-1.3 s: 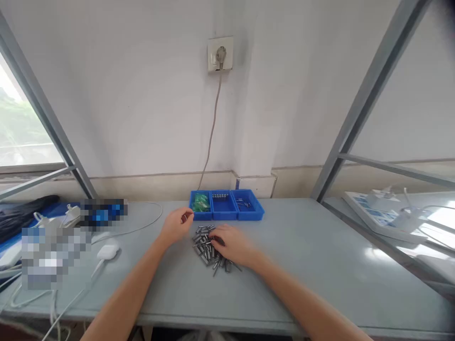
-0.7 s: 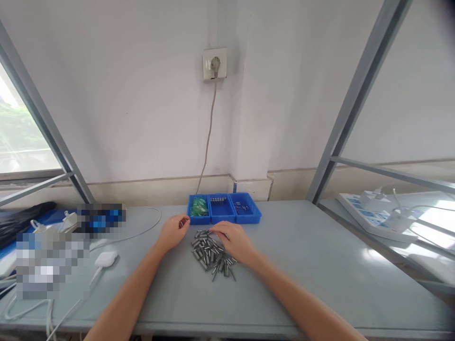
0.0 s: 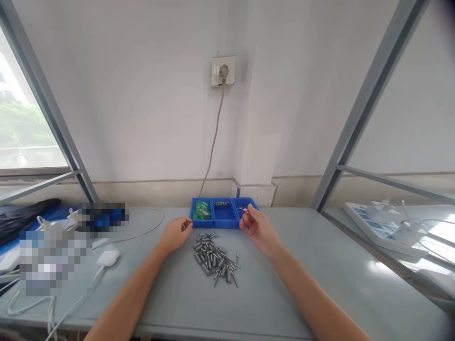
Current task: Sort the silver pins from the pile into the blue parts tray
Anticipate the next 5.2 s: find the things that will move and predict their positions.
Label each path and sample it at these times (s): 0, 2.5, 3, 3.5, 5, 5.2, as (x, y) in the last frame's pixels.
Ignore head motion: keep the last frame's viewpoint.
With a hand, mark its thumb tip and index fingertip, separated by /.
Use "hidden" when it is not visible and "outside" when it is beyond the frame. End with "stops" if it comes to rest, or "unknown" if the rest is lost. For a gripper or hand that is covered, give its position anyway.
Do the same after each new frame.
silver pin: (237, 257) (237, 257) (231, 238) (226, 222) hidden hidden
left hand: (191, 224)/(193, 226) (156, 204)/(166, 203) (206, 222)/(208, 226) (198, 221)/(200, 225) (202, 225)/(204, 230) (203, 226)/(205, 230)
right hand: (248, 205)/(248, 214) (243, 252)/(233, 253) (255, 254)/(240, 254) (227, 225)/(225, 222) (238, 254)/(234, 258) (239, 256)/(235, 258)

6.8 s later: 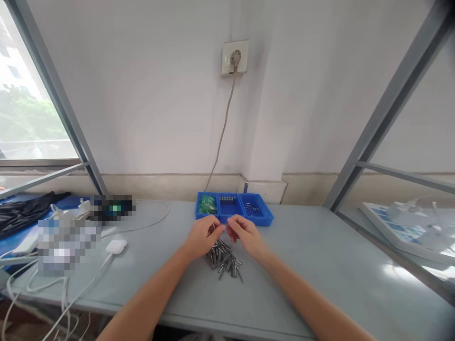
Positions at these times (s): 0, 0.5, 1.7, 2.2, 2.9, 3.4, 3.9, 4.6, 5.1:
silver pin: (225, 225) (247, 210) hidden hidden hidden hidden hidden hidden hidden
silver pin: hidden hidden (222, 233) (243, 213) hidden hidden hidden hidden hidden
silver pin: hidden hidden hidden hidden hidden hidden hidden (219, 223) (228, 215)
left hand: (223, 227)/(219, 233) (212, 223)/(215, 209) (209, 228)/(214, 230) (213, 227)/(216, 226) (205, 222)/(207, 226) (203, 225)/(206, 227) (204, 229)/(205, 231) (215, 223)/(214, 226) (212, 228)/(214, 225)
right hand: (228, 219)/(231, 231) (250, 204)/(256, 215) (227, 231)/(224, 235) (245, 211)/(243, 215) (265, 202)/(264, 211) (225, 231)/(214, 227) (221, 233)/(212, 228) (225, 220)/(227, 232) (233, 217)/(233, 217)

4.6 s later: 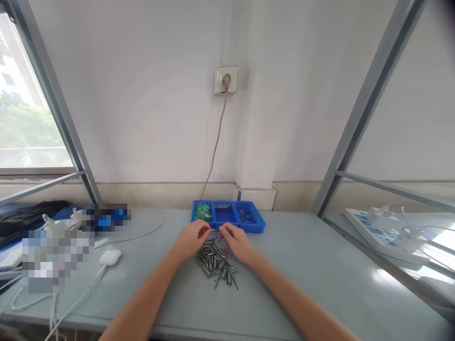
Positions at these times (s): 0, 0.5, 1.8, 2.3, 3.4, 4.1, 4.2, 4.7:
silver pin: (215, 230) (223, 222) hidden hidden hidden hidden hidden hidden
silver pin: hidden hidden hidden hidden (217, 232) (219, 229) (229, 220) hidden
left hand: (211, 230)/(211, 233) (208, 235)/(210, 232) (205, 238)/(207, 235) (203, 240)/(205, 242) (214, 237)/(213, 239) (215, 236)/(214, 226) (214, 234)/(214, 223) (212, 234)/(213, 233)
right hand: (220, 227)/(223, 239) (228, 224)/(228, 224) (223, 241)/(211, 241) (221, 242)/(215, 245) (221, 228)/(225, 238) (223, 223)/(228, 236) (232, 220)/(231, 227) (252, 211)/(255, 220)

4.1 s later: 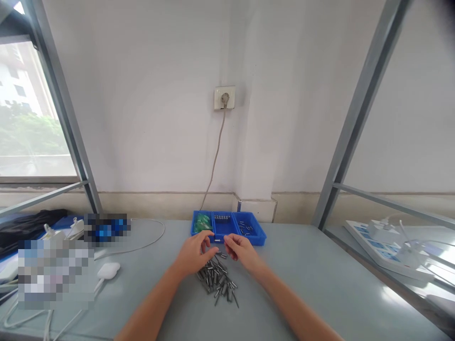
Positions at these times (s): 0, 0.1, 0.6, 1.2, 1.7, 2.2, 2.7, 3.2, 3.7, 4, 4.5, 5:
silver pin: (219, 241) (229, 231) hidden hidden hidden hidden hidden hidden hidden hidden hidden hidden
silver pin: hidden hidden hidden hidden hidden (215, 246) (217, 244) (243, 229) hidden hidden hidden hidden
left hand: (215, 248)/(214, 238) (214, 246)/(214, 234) (212, 246)/(213, 245) (211, 245)/(212, 245) (211, 249)/(212, 251) stops
right hand: (223, 235)/(228, 248) (231, 232)/(231, 240) (251, 222)/(255, 232) (220, 253)/(220, 253) (221, 249)/(220, 252) (220, 250)/(216, 248) (224, 243)/(215, 239) (247, 225)/(244, 228) (249, 221)/(253, 231) (226, 249)/(223, 249) (228, 257)/(217, 254) (225, 250)/(214, 250)

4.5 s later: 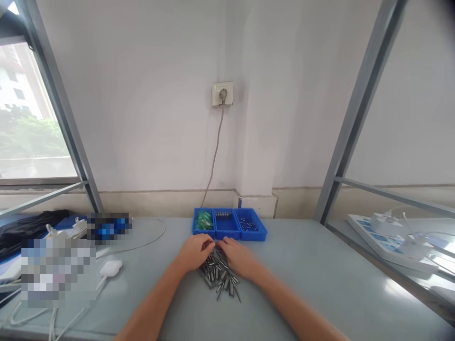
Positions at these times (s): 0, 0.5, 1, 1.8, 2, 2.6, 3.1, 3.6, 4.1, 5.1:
silver pin: (224, 251) (224, 251) (224, 251) (224, 251) (224, 251) (226, 253) (227, 245) (228, 236) (245, 227) hidden
left hand: (213, 243)/(213, 248) (213, 243)/(214, 248) (211, 241)/(211, 246) (212, 243)/(213, 248) (211, 242)/(211, 247) (211, 243)/(212, 246) (209, 246)/(211, 248) (205, 246)/(211, 245) (206, 247)/(210, 248) (207, 252)/(212, 251)
right hand: (230, 253)/(219, 251) (226, 247)/(215, 247) (223, 243)/(223, 244) (258, 213)/(260, 222) (237, 232)/(237, 232) (233, 253)/(225, 253) (242, 254)/(233, 256) (228, 237)/(224, 232) (244, 221)/(251, 233) (230, 230)/(233, 241)

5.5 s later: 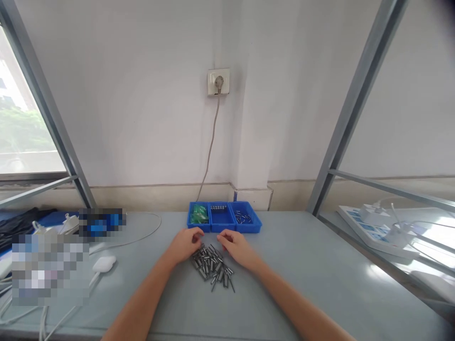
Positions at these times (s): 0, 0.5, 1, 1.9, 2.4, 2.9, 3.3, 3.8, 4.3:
thick silver pin: hidden hidden (208, 235) (231, 223) (227, 213) (225, 207) hidden hidden hidden
left hand: (199, 242)/(205, 238) (200, 246)/(205, 241) (212, 240)/(210, 235) (198, 226)/(202, 227) (200, 231)/(204, 231) stops
right hand: (218, 237)/(221, 245) (217, 241)/(217, 248) (213, 243)/(210, 239) (233, 223)/(228, 220) (229, 213)/(226, 212) (229, 207)/(226, 208) (229, 207)/(226, 207) (226, 208)/(227, 209) (225, 200)/(224, 205)

